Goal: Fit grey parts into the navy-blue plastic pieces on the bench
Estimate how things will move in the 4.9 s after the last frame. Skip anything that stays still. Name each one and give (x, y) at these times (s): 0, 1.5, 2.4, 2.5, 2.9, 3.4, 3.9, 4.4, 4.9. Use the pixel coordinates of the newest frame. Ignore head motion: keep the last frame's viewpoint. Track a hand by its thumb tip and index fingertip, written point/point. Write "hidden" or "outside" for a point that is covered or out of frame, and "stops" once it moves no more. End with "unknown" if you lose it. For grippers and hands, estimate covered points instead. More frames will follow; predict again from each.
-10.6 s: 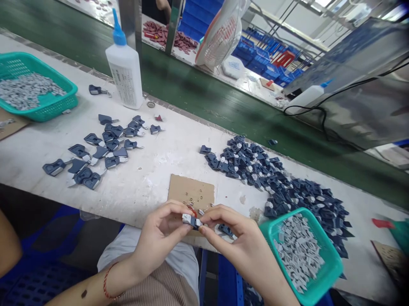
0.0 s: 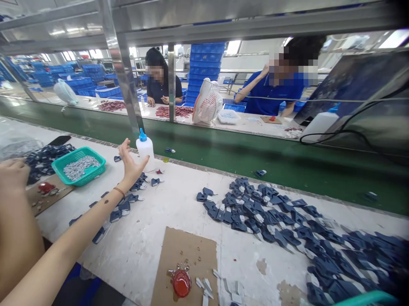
navy-blue plastic piece: hidden (223, 168) outside outside outside outside (150, 288) (155, 297) (166, 287)
small grey part: hidden hidden outside outside outside outside (179, 283) (177, 279) (177, 280)
left hand: (148, 156)/(129, 139) (233, 175)/(225, 173) outside outside outside outside (140, 282)/(157, 268) (144, 276)/(153, 272) (154, 280)/(156, 268)

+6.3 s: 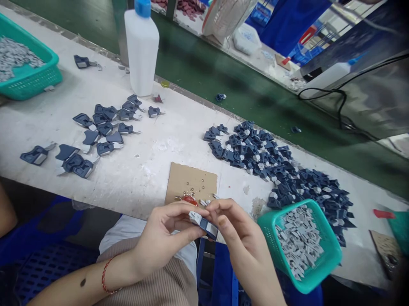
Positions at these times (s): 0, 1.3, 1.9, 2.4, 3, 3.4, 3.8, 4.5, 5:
navy-blue plastic piece: (204, 224) (147, 152) stops
navy-blue plastic piece: hidden (223, 83) (238, 133) (260, 209) (187, 234) (160, 231) (167, 221) (207, 219) (208, 222)
small grey part: hidden hidden hidden (334, 246) (248, 226) (203, 215) (198, 207) (218, 219) (216, 225)
left hand: (205, 228)/(209, 215) (200, 111)/(193, 109) (207, 78)/(204, 80) (292, 197)/(284, 203) (216, 236)/(208, 242) (172, 215)/(184, 208) (168, 214)/(176, 193) (210, 225)/(204, 215) (211, 228)/(208, 219)
right hand: (216, 210)/(207, 210) (296, 223)/(287, 217) (305, 223)/(297, 222) (346, 247)/(338, 242) (219, 247)/(214, 241) (206, 220)/(205, 217) (201, 210)/(198, 209) (220, 224)/(218, 221) (221, 231)/(220, 233)

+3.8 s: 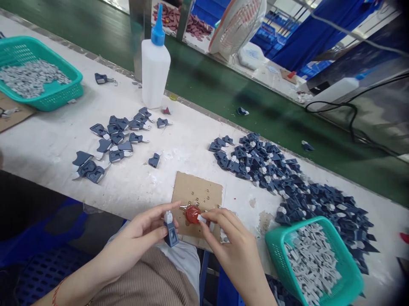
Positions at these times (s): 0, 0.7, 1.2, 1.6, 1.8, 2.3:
navy-blue plastic piece: (171, 231) (211, 232) (211, 235) (213, 237) (214, 237) (217, 240)
small grey part: (201, 218) (221, 232) (220, 239) (221, 241) (224, 244) hidden
left hand: (172, 224)/(181, 204) (214, 238)/(208, 227) (215, 241)/(212, 232) (215, 242)/(214, 233) (219, 242)/(212, 230) (227, 241)/(215, 222)
right hand: (205, 222)/(202, 220) (224, 237)/(222, 235) (224, 245)/(224, 247) (229, 249)/(225, 251) (235, 255)/(227, 246) (225, 261)/(226, 235)

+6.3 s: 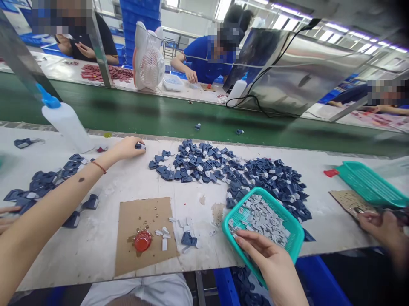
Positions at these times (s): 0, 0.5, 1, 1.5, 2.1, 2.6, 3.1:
navy-blue plastic piece: hidden (123, 190) (110, 228) (110, 243) (125, 245) (130, 249) (134, 249)
small grey part: (235, 235) (238, 237) (166, 239) (139, 239) (141, 238) (136, 249) (139, 252)
left hand: (145, 151)/(145, 147) (135, 180)/(137, 184) (106, 227)/(111, 218) (110, 244)/(109, 239) (126, 247)/(121, 240) (133, 253)/(126, 245) (135, 252)/(131, 240)
right hand: (237, 233)/(234, 231) (236, 236)/(234, 232) (164, 240)/(167, 239) (140, 238)/(138, 240) (137, 242)/(145, 236) (131, 254)/(138, 249) (140, 231)/(138, 226)

